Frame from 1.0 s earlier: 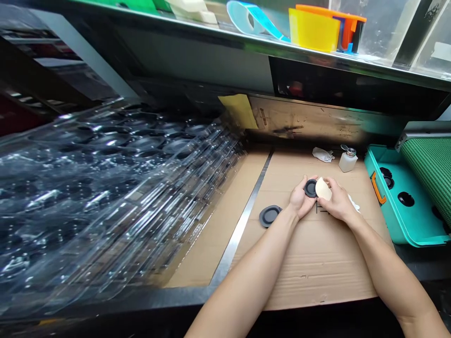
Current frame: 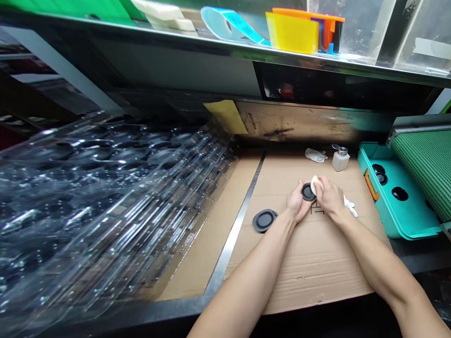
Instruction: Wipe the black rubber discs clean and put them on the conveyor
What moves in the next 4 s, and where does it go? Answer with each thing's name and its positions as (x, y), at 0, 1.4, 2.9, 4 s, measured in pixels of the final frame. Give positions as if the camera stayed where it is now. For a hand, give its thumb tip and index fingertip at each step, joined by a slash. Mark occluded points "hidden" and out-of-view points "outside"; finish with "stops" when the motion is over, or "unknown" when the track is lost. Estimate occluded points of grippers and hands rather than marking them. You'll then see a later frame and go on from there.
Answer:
cream half-round sponge: (316, 184) (325, 180) (326, 183) (343, 182)
left hand: (302, 182)/(315, 179) (299, 182)/(311, 178) (296, 182)/(308, 177) (314, 185)/(308, 174)
right hand: (313, 188)/(313, 183) (326, 179)/(329, 175) (327, 180)/(330, 179) (347, 177)/(349, 178)

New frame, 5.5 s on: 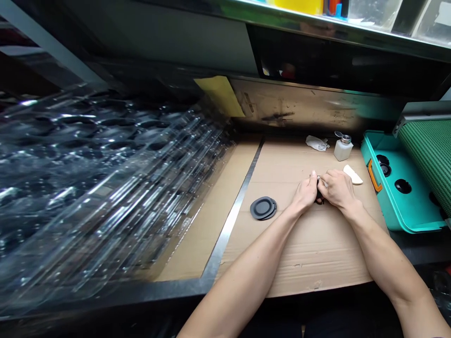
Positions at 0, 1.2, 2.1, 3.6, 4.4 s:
black rubber disc: (319, 191) (310, 180) (316, 187) (281, 199) (267, 204)
thin cotton swab: hidden (329, 172) (320, 179) hidden hidden
left hand: (317, 170)/(323, 192) (303, 170)/(319, 175) (315, 174)/(321, 183) (289, 194)/(285, 192) (270, 201)/(267, 194)
right hand: (321, 180)/(323, 185) (327, 172)/(327, 176) (319, 179)/(319, 180) (327, 177)/(326, 178) (327, 177)/(326, 179)

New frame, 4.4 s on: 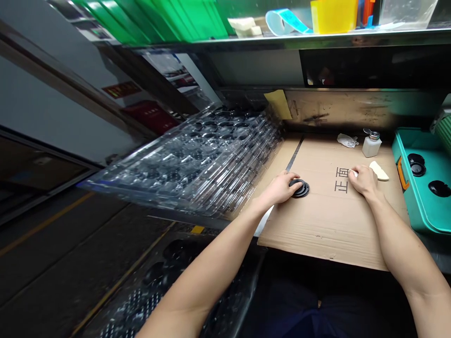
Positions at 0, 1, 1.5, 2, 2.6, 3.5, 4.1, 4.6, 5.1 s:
black rubber disc: hidden outside outside (398, 136) (334, 171) (334, 169) (333, 171) (335, 168) (338, 169)
cream half-round sponge: (379, 171) (379, 171) (379, 171) (379, 171) (338, 165) (338, 159) (335, 162) (338, 166) (333, 173)
left hand: (302, 184)/(300, 179) (310, 184)/(308, 172) outside (415, 132)/(412, 129) (335, 163)/(341, 163) (332, 159)/(343, 157) (332, 161)/(340, 160) (330, 156)/(339, 155) (333, 159)/(343, 160)

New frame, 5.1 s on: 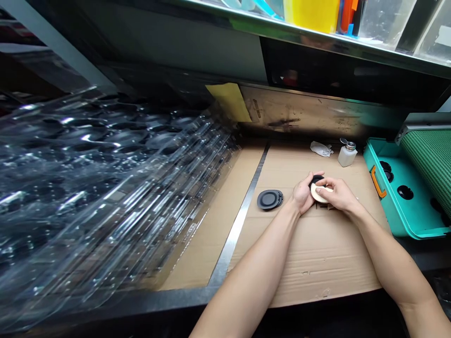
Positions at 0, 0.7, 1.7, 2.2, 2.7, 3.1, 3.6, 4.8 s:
cream half-round sponge: (319, 192) (325, 173) (327, 170) (327, 172) (353, 172) (359, 176) (359, 176) (347, 178)
crumpled white cloth: (352, 199) (352, 199) (352, 199) (352, 199) (352, 199) (344, 195) (330, 183) (333, 204)
right hand: (319, 188)/(317, 186) (321, 179)/(321, 171) (318, 179)/(324, 171) (319, 180)/(323, 172) (350, 171)/(355, 167) (350, 185)/(346, 183) (327, 183)/(325, 182) (344, 180)/(346, 177)

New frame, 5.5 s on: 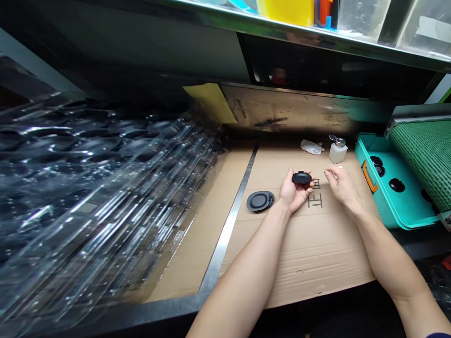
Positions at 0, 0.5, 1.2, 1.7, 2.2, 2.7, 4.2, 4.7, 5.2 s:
black rubber disc: (302, 177) (306, 179) (306, 177) (310, 178) (312, 182) (314, 186) (317, 191) (317, 188) (314, 188)
thin cotton swab: (331, 173) (347, 138) (344, 137) (340, 130) (321, 176) hidden hidden hidden (323, 180)
right hand: (327, 172)/(323, 173) (348, 139)/(346, 140) (346, 141)/(344, 141) (336, 135)/(336, 136) (316, 175)/(316, 177) (317, 178)/(317, 180) (321, 181)/(322, 186) (322, 181)/(323, 187) (323, 180)/(321, 183)

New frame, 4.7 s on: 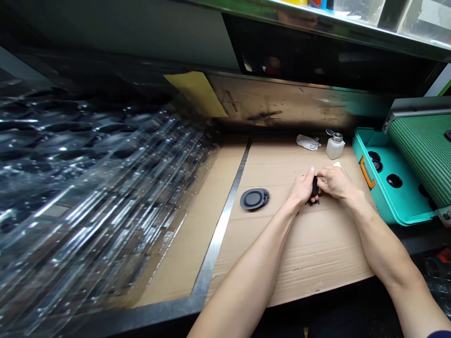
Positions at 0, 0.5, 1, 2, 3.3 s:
black rubber disc: (314, 186) (311, 186) (301, 182) (304, 175) (304, 176)
cream half-round sponge: (338, 165) (338, 165) (338, 165) (312, 171) (313, 177)
left hand: (315, 167)/(320, 189) (305, 168)/(318, 181) (293, 173)/(311, 175) (296, 169)/(309, 163) (297, 169)/(309, 167)
right hand: (319, 179)/(320, 184) (320, 178)/(319, 181) (325, 173)/(332, 184) (305, 181)/(307, 172) (311, 189)/(307, 179)

